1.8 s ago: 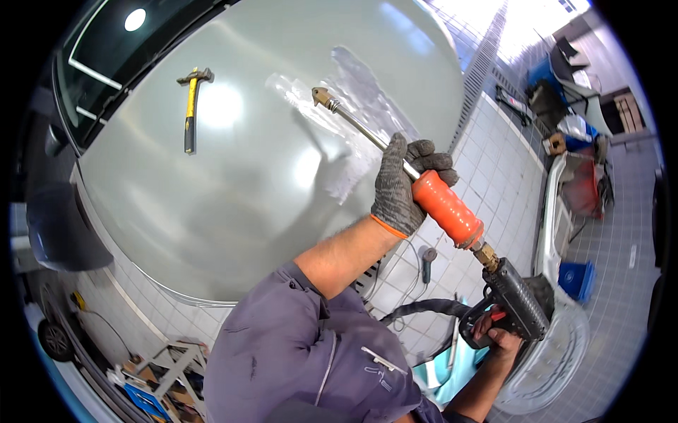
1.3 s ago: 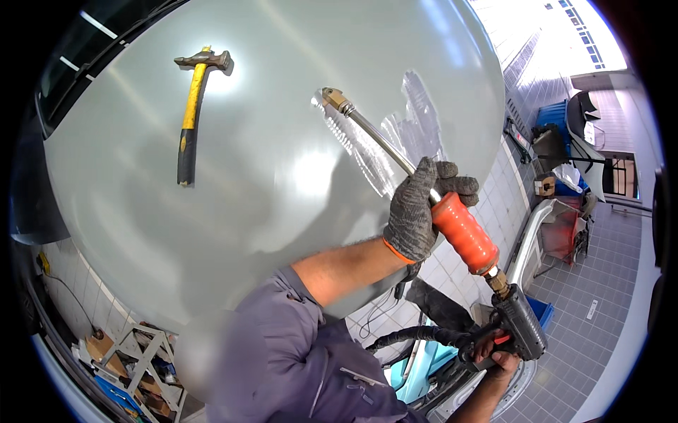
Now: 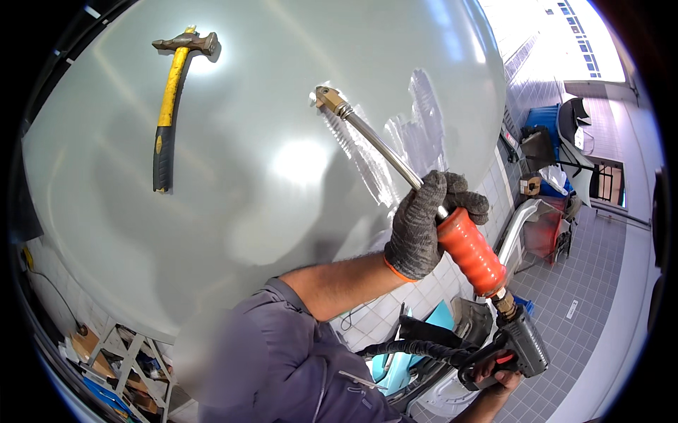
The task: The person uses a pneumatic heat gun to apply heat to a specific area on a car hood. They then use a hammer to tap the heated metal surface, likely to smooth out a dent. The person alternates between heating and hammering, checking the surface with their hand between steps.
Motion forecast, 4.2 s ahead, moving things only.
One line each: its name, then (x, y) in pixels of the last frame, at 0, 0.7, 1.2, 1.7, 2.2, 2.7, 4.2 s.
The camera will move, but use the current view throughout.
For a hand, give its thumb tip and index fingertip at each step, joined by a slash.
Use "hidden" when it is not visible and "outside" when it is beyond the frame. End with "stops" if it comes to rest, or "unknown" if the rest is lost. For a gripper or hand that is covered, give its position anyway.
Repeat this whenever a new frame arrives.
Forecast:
dent puller gun with orange slide weight: (471, 253) (461, 242) (454, 247) (473, 273) (460, 253) (459, 249) (467, 259)
left hand: (433, 176)/(459, 183) (443, 176)/(455, 183) (358, 130)/(388, 163) (398, 146)/(427, 188) (373, 124)/(398, 163) (420, 160)/(438, 177) (419, 155)/(440, 172)
right hand: (496, 374)/(499, 348) (496, 377)/(497, 351) (489, 370)/(483, 345) (469, 386)/(475, 361) (473, 377)/(477, 350) (481, 380)/(482, 352) (484, 384)/(486, 354)

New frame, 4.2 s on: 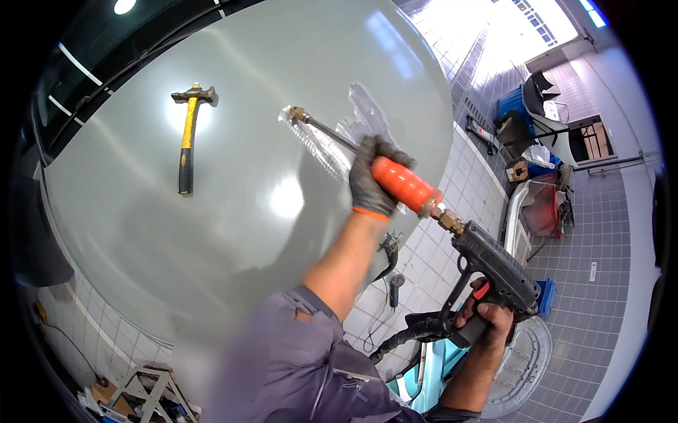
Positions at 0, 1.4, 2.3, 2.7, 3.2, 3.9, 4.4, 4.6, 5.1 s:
dent puller gun with orange slide weight: (409, 188) (409, 194) (399, 195) (386, 188) (372, 190) (476, 386) outside stops
left hand: (353, 131)/(371, 138) (331, 125)/(355, 151) (310, 134)/(334, 153) (334, 139)/(358, 153) (311, 131)/(325, 147) (520, 374)/(515, 380) outside outside (357, 395)/(355, 391)
right hand: (483, 307)/(476, 281) (475, 319)/(468, 296) (468, 321)/(468, 292) (464, 323)/(463, 294) (456, 326)/(446, 306) outside outside outside outside

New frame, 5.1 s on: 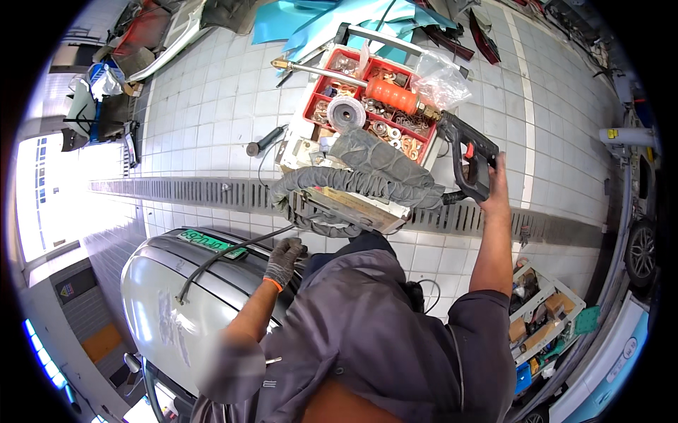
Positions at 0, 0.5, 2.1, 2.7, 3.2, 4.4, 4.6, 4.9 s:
hammer with yellow and black handle: (222, 392) (222, 392) (222, 392) (222, 392) (222, 392) (209, 383) (181, 352) (178, 348)
left hand: (297, 244)/(298, 242) (315, 328)/(308, 326) (264, 401)/(266, 407) (261, 407)/(263, 412) (261, 408)/(263, 413) (219, 379)/(219, 382) (203, 358)/(196, 359) (197, 353)/(191, 356)
right hand: (501, 152)/(471, 158) (431, 249)/(443, 249) (205, 373)/(189, 364) (205, 367)/(186, 355) (205, 364)/(186, 349) (201, 364)/(192, 349) (180, 348)/(188, 347) (183, 345)/(180, 340)

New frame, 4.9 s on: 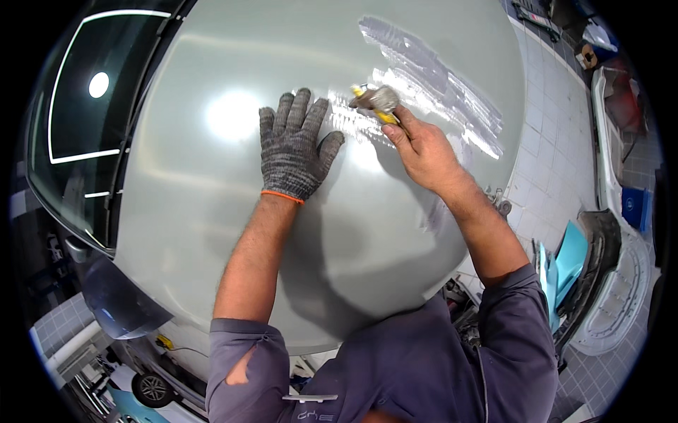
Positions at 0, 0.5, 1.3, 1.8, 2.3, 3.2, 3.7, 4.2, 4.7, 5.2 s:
hammer with yellow and black handle: (391, 119) (377, 111) (404, 113) (407, 119) (418, 129) (437, 135) (451, 142) (450, 148) (393, 217) (258, 270)
left hand: (335, 137)/(320, 104) (350, 129)/(326, 92) (342, 128)/(325, 97) (339, 126)/(327, 97) (337, 126)/(328, 101) (385, 141)/(374, 97) (394, 144)/(386, 104) (407, 187)/(390, 146) (428, 231)/(416, 221) (276, 258)/(284, 257)
right hand: (386, 128)/(388, 104) (381, 116)/(384, 98) (398, 124)/(397, 101) (398, 117)/(416, 120) (409, 129)/(426, 130) (427, 141)/(440, 143) (438, 151)/(449, 148) (445, 145)/(457, 141) (398, 200)/(387, 163) (300, 144)/(320, 80)

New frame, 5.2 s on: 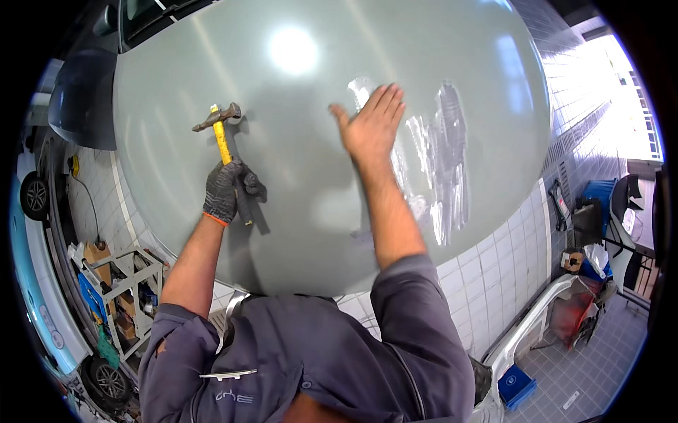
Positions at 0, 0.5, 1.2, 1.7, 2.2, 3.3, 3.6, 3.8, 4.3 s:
hammer with yellow and black handle: (225, 154) (229, 146) (231, 153) (231, 150) (227, 153) (224, 147) (227, 141) (232, 142) (221, 146)
left hand: (239, 161)/(244, 167) (240, 143)/(245, 154) (239, 130)/(240, 150) (238, 130)/(236, 152) (238, 132)/(235, 153) (238, 132)/(240, 144) (246, 130)/(241, 142) (243, 136)/(242, 143) (236, 134)/(233, 145)
right hand: (333, 109)/(387, 88) (296, 123)/(342, 89) (348, 183)/(403, 169) (370, 194)/(419, 193) (330, 238)/(375, 221) (295, 208)/(337, 179) (299, 201)/(341, 174) (287, 120)/(332, 85) (396, 52)/(441, 58)

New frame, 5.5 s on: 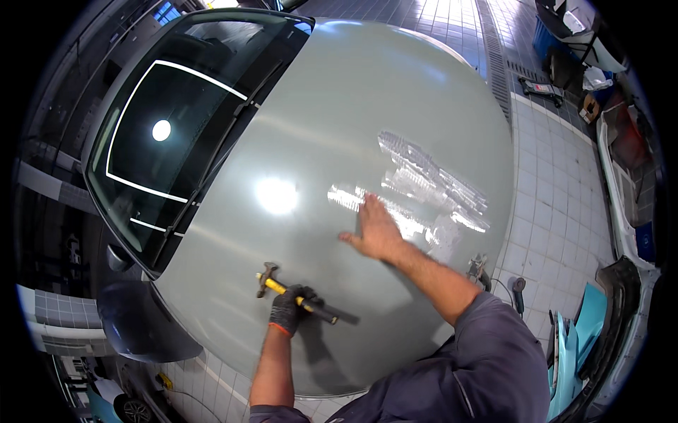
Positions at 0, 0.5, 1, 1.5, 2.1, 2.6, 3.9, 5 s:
hammer with yellow and black handle: (293, 297) (406, 179) (399, 152) (409, 158) (334, 281) (335, 281) (338, 277) (342, 275)
left hand: (300, 283)/(306, 287) (363, 250)/(373, 251) (316, 247)/(345, 240) (314, 242)/(346, 232) (324, 268)/(335, 248) (329, 248)/(328, 260) (321, 258)/(337, 245) (322, 257)/(340, 240)
right hand: (340, 236)/(361, 203) (379, 146)/(375, 147) (374, 137)/(378, 134) (385, 144)/(391, 141) (358, 143)/(382, 115) (371, 182)/(400, 152) (456, 176)/(488, 180) (473, 163)/(502, 180)

